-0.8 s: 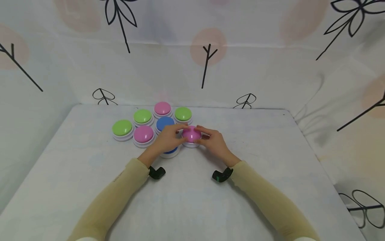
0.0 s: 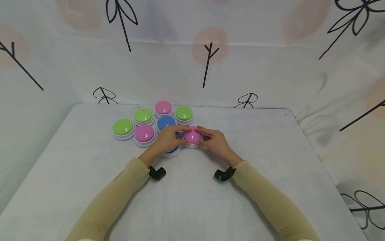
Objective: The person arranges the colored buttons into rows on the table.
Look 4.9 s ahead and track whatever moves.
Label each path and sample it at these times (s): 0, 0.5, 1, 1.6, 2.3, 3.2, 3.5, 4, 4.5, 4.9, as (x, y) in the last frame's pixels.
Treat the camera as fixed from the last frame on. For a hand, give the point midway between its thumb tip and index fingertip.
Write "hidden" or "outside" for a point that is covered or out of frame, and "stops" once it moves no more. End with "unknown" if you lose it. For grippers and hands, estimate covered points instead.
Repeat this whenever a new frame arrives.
pink button with white base: (192, 137) (195, 141) (197, 146) (197, 153) (197, 156) stops
left hand: (196, 136) (197, 140) (198, 144) (196, 149) (196, 150) (180, 142) (174, 142) (173, 146) stops
right hand: (201, 137) (203, 140) (205, 145) (206, 152) (206, 156) (198, 143) (190, 141) (184, 142) (182, 145) (182, 146)

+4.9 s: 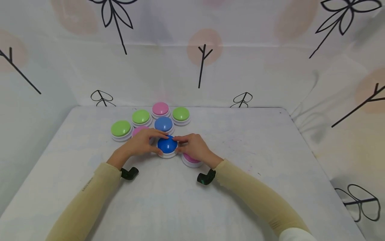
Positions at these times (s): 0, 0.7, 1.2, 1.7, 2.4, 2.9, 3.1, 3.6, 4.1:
dark blue button with white base: (167, 146) (169, 146) (170, 145) (173, 141) (188, 132) (200, 132) (205, 135) (216, 143) (218, 152)
left hand: (171, 147) (173, 146) (174, 146) (177, 142) (192, 132) (204, 132) (209, 134) (220, 142) (222, 151)
right hand: (179, 145) (179, 145) (179, 144) (183, 140) (197, 131) (210, 131) (215, 133) (226, 142) (229, 151)

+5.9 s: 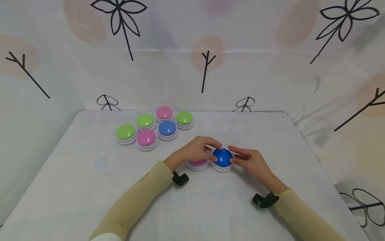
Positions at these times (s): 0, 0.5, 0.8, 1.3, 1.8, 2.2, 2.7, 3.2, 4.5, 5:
pink button with white base: (147, 140) (147, 140) (147, 140) (147, 140) (147, 140) (147, 140) (148, 140) (149, 142) (164, 142) (184, 143)
left hand: (226, 155) (217, 148) (206, 145) (173, 140) (153, 136) (152, 139) (151, 140) (151, 141) (167, 141) (186, 144)
right hand: (235, 154) (230, 147) (220, 143) (193, 141) (169, 137) (162, 139) (160, 141) (161, 143) (172, 139) (193, 141)

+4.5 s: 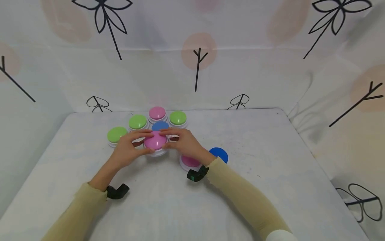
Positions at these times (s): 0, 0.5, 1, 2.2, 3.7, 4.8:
pink button with white base: (156, 143) (177, 144) (193, 145) (237, 150) (242, 159) (242, 160)
left hand: (159, 142) (179, 145) (196, 145) (239, 150) (244, 157) (245, 155)
right hand: (165, 140) (187, 141) (205, 142) (248, 148) (252, 158) (257, 153)

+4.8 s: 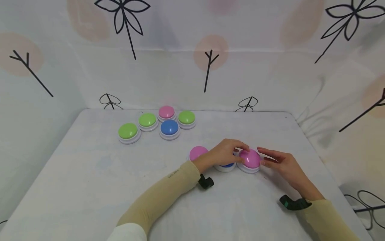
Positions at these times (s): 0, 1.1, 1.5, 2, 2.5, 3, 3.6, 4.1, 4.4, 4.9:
left hand: (253, 156) (209, 135) (184, 131) (164, 127) (168, 127) (170, 130) (171, 129) (173, 130) (173, 128) (177, 124)
right hand: (265, 155) (237, 139) (218, 134) (194, 131) (180, 126) (179, 128) (178, 130) (179, 131) (179, 129) (183, 125)

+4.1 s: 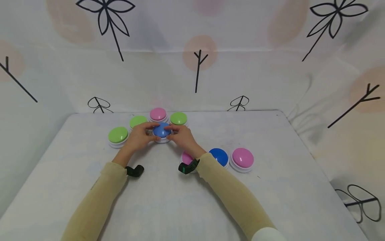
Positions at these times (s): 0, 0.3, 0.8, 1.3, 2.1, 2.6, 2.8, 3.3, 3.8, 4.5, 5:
light blue button with white base: (162, 133) (162, 132) (166, 127) (183, 128) (221, 139) (242, 141) (252, 144) (268, 152) (266, 158) stops
left hand: (165, 132) (164, 130) (168, 126) (186, 127) (225, 138) (246, 140) (257, 143) (274, 151) (272, 156) stops
right hand: (171, 132) (171, 131) (174, 127) (193, 128) (232, 138) (254, 141) (265, 143) (281, 152) (279, 157) (279, 157) (284, 156)

